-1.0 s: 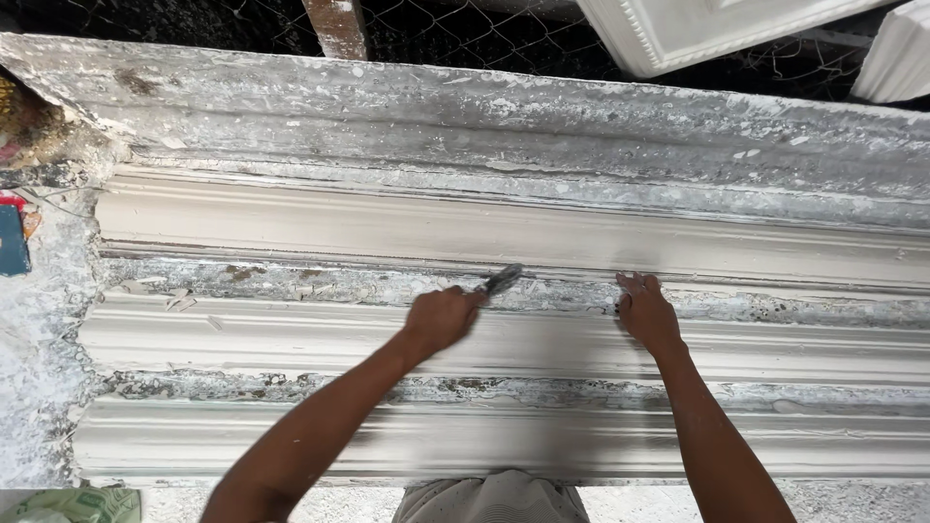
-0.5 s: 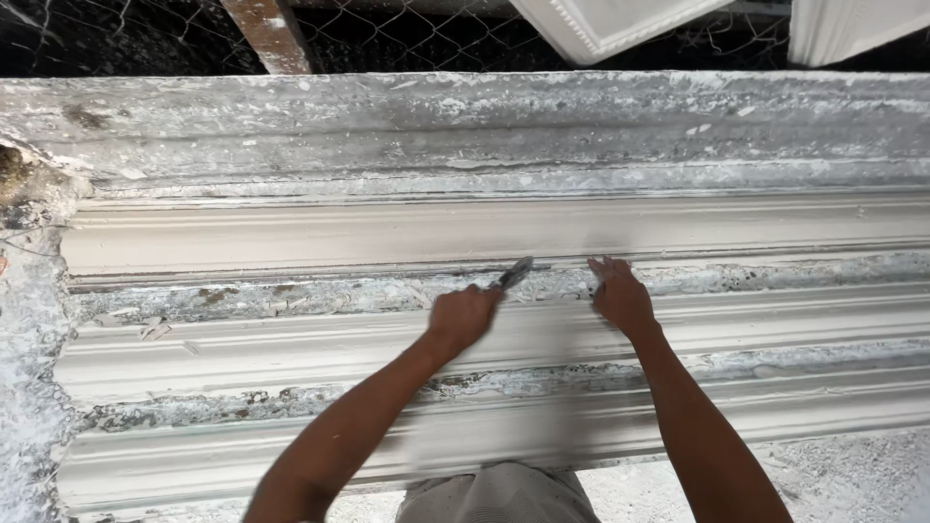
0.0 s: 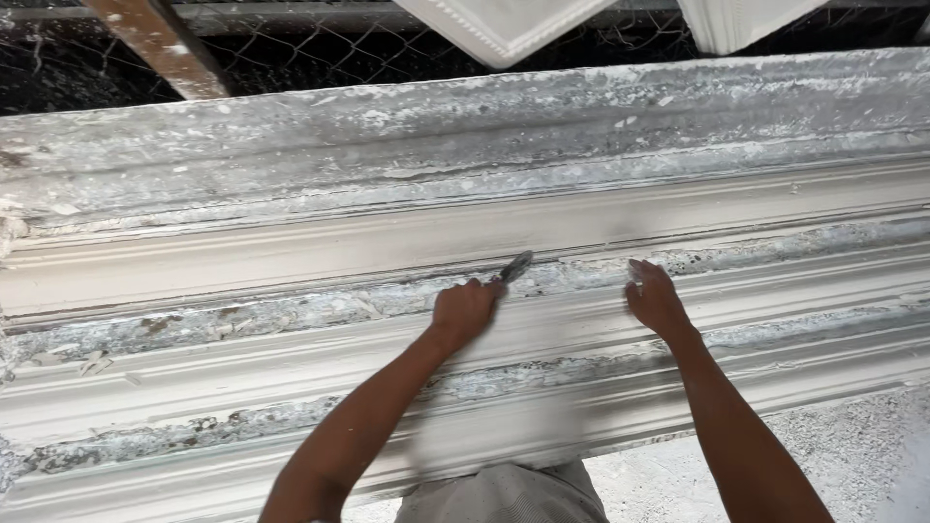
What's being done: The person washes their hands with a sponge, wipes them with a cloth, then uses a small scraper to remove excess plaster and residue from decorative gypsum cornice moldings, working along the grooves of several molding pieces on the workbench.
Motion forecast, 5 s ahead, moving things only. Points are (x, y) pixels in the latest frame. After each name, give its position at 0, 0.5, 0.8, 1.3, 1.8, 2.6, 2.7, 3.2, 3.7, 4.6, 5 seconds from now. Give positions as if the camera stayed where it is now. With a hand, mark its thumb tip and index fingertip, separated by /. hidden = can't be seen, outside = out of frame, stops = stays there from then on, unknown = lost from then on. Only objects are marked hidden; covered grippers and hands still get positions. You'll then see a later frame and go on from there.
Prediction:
small metal scraper: (513, 270) (532, 269) (589, 257) (599, 252) (575, 253) (561, 266) (575, 256) (601, 258) (633, 257) (668, 256) (677, 252)
left hand: (496, 298)/(502, 292) (508, 298)/(519, 281) (562, 285)/(572, 271) (577, 273)/(581, 268) (549, 276)/(559, 264) (558, 292)/(560, 279) (561, 289)/(561, 276) (583, 285)/(584, 272) (608, 285)/(610, 277) (655, 282)/(654, 272) (661, 279)/(661, 269)
right hand: (623, 277)/(625, 253) (690, 262)/(693, 227) (700, 256)/(691, 231) (709, 250)/(696, 222) (719, 253)/(707, 226) (751, 241)/(766, 201) (753, 239)/(768, 201) (758, 238)/(810, 223) (751, 245)/(804, 232) (761, 249)/(807, 234) (802, 245)/(814, 224)

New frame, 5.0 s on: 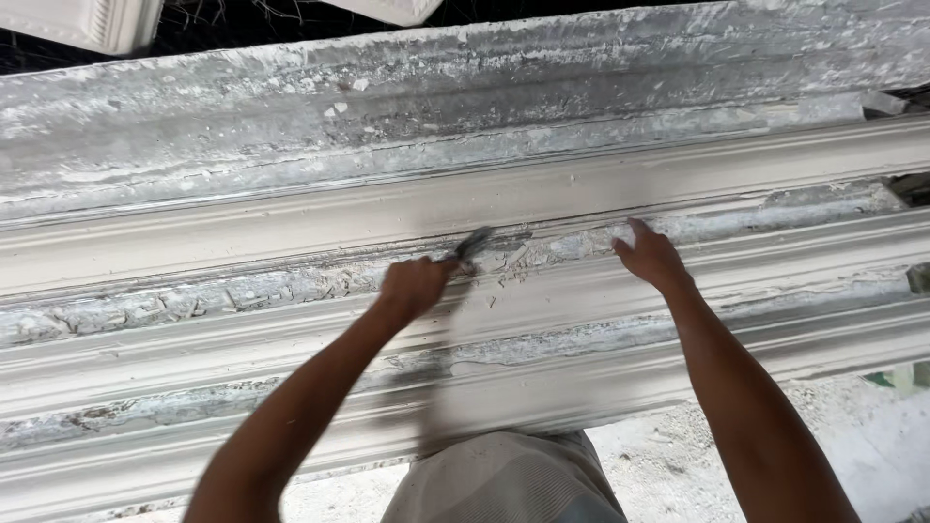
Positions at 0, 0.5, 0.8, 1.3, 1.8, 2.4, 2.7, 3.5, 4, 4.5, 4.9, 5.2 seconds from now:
small metal scraper: (469, 245) (539, 239) (548, 239) (592, 233) (546, 240) (549, 242) (572, 241) (570, 242) (606, 240) (634, 235) (629, 235) (691, 225)
left hand: (446, 276)/(456, 264) (505, 270)/(518, 256) (515, 273)/(525, 261) (567, 266)/(572, 252) (531, 269)/(535, 258) (532, 274)/(536, 260) (554, 271)/(557, 256) (554, 271)/(557, 260) (589, 269)/(593, 259) (618, 265)/(620, 256) (610, 265)/(616, 253) (669, 253)/(673, 243)
right hand: (607, 236)/(631, 211) (673, 216)/(681, 218) (715, 227)/(737, 190) (708, 226)/(744, 172) (709, 222)/(765, 187) (710, 225)/(750, 200) (710, 228)/(750, 204) (708, 227)/(751, 203) (710, 231)/(748, 207) (713, 230)/(749, 211) (710, 226)/(753, 201) (710, 229)/(745, 207)

